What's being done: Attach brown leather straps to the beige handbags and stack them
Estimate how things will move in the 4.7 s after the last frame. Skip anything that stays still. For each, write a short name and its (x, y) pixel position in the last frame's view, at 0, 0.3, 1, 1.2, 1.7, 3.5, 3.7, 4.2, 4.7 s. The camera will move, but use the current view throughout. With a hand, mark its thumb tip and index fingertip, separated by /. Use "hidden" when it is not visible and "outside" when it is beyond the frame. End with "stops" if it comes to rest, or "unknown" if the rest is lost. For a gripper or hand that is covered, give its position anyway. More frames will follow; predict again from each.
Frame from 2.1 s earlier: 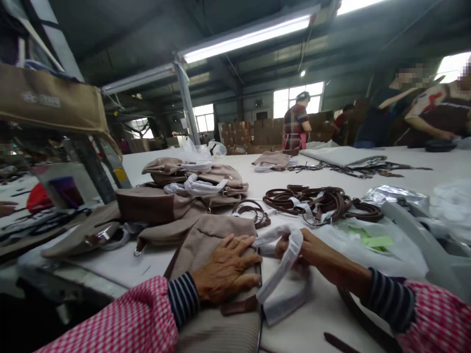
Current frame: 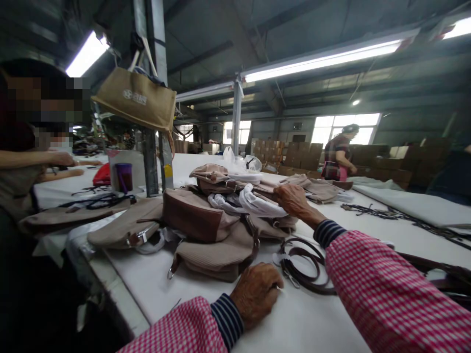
beige handbag with wrapped handles: (259, 198) (293, 198) outside outside outside outside outside (258, 299) (248, 288)
left hand: (274, 296)/(282, 291) (276, 263)/(271, 250) (234, 323)/(229, 294) (264, 341)/(258, 277) outside/(250, 306) unknown
right hand: (277, 196)/(277, 198) (330, 192)/(324, 193) outside outside/(352, 351) outside unknown

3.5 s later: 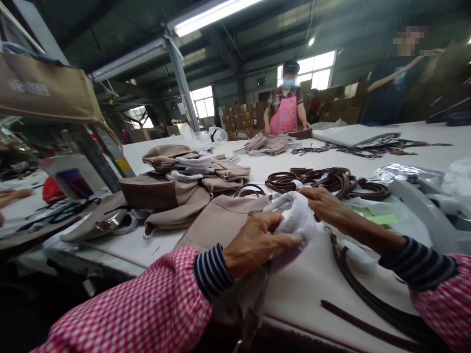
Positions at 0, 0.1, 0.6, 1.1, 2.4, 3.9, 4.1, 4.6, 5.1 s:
beige handbag with wrapped handles: (224, 250) (224, 258) (226, 230) (215, 227) (221, 258) (217, 256) (215, 253) (217, 256) (221, 255)
left hand: (306, 241)/(293, 239) (272, 213)/(266, 217) (221, 221)/(239, 219) (268, 211)/(273, 204) (260, 188)/(257, 203) (250, 226)/(261, 228) (234, 246)/(256, 246) (252, 248)/(257, 251) (261, 241)/(260, 243)

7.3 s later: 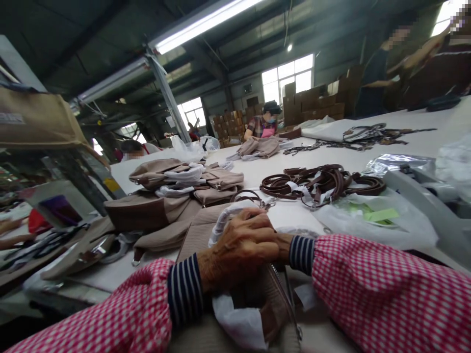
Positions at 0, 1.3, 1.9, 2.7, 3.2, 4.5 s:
beige handbag with wrapped handles: (232, 289) (220, 297) (219, 288) (217, 302) (212, 294) (222, 290)
left hand: (276, 253)/(263, 262) (237, 223)/(232, 240) (234, 232)/(236, 232) (221, 246)/(229, 243) (219, 242)/(228, 244) (225, 243)/(232, 248)

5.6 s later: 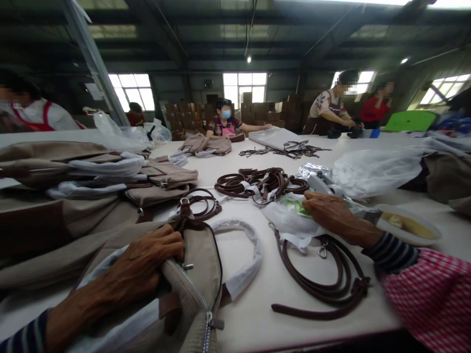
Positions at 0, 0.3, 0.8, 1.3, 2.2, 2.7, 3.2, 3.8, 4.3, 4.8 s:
beige handbag with wrapped handles: (162, 294) (159, 301) (151, 333) (152, 332) (144, 336) (144, 343) (145, 334) (159, 297) (167, 284) (162, 292)
small green tag: (302, 206) (311, 205) (190, 234) hidden hidden hidden hidden hidden hidden hidden
left hand: (161, 266)/(173, 268) (157, 267)/(176, 268) (164, 265)/(178, 266) (171, 256)/(179, 262) (171, 256)/(172, 263) (168, 260)/(170, 263) (166, 262)/(168, 262) (159, 265)/(165, 269) (179, 235)/(185, 234) (162, 237)/(182, 225)
right hand: (313, 206)/(312, 215) (315, 204)/(316, 211) (196, 236)/(209, 241) (175, 244)/(180, 247) (194, 267)/(180, 271) unknown

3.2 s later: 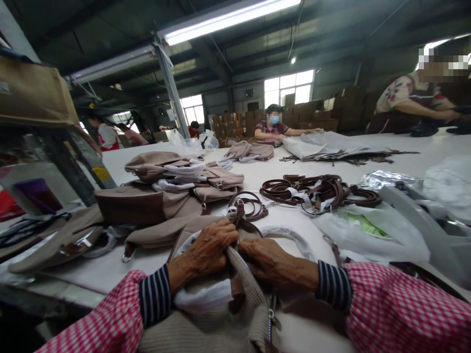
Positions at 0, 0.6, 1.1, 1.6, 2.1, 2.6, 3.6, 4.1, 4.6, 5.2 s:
beige handbag with wrapped handles: (213, 304) (222, 278) (227, 269) (222, 275) (222, 277) (223, 257) (226, 272) (218, 310) (218, 301) (216, 284)
coiled brown leather strap: hidden hidden hidden hidden hidden (297, 179) (281, 162) (275, 225) stops
left hand: (225, 251)/(228, 251) (222, 251)/(226, 255) (236, 230)/(240, 230) (220, 229)/(235, 223) (232, 230)/(238, 233) (232, 230)/(234, 236) (230, 232)/(230, 234) (230, 231)/(231, 234) (234, 229)/(232, 234) (236, 230)/(231, 234)
right hand: (242, 264)/(244, 262) (238, 244)/(237, 245) (234, 237)/(230, 228) (240, 230)/(236, 218) (240, 233)/(236, 230) (292, 168)/(289, 166) (281, 160)/(281, 162) (285, 215)/(283, 207) (279, 240)/(266, 239) (328, 222)/(314, 219)

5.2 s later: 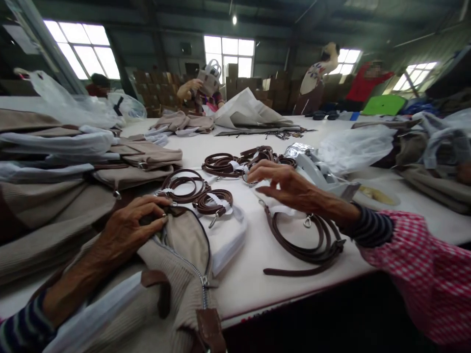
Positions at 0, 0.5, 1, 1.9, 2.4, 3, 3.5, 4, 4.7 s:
beige handbag with wrapped handles: (144, 289) (145, 281) (146, 273) (151, 279) (153, 283) (154, 283) (145, 316) (142, 322) (146, 326)
right hand: (260, 189)/(250, 189) (303, 189)/(299, 192) (292, 193)/(288, 190) (309, 221)/(304, 224) (307, 221)/(306, 224) (295, 204)/(309, 210) (261, 220)/(262, 224) (236, 223)/(249, 226) (235, 226)/(243, 228)

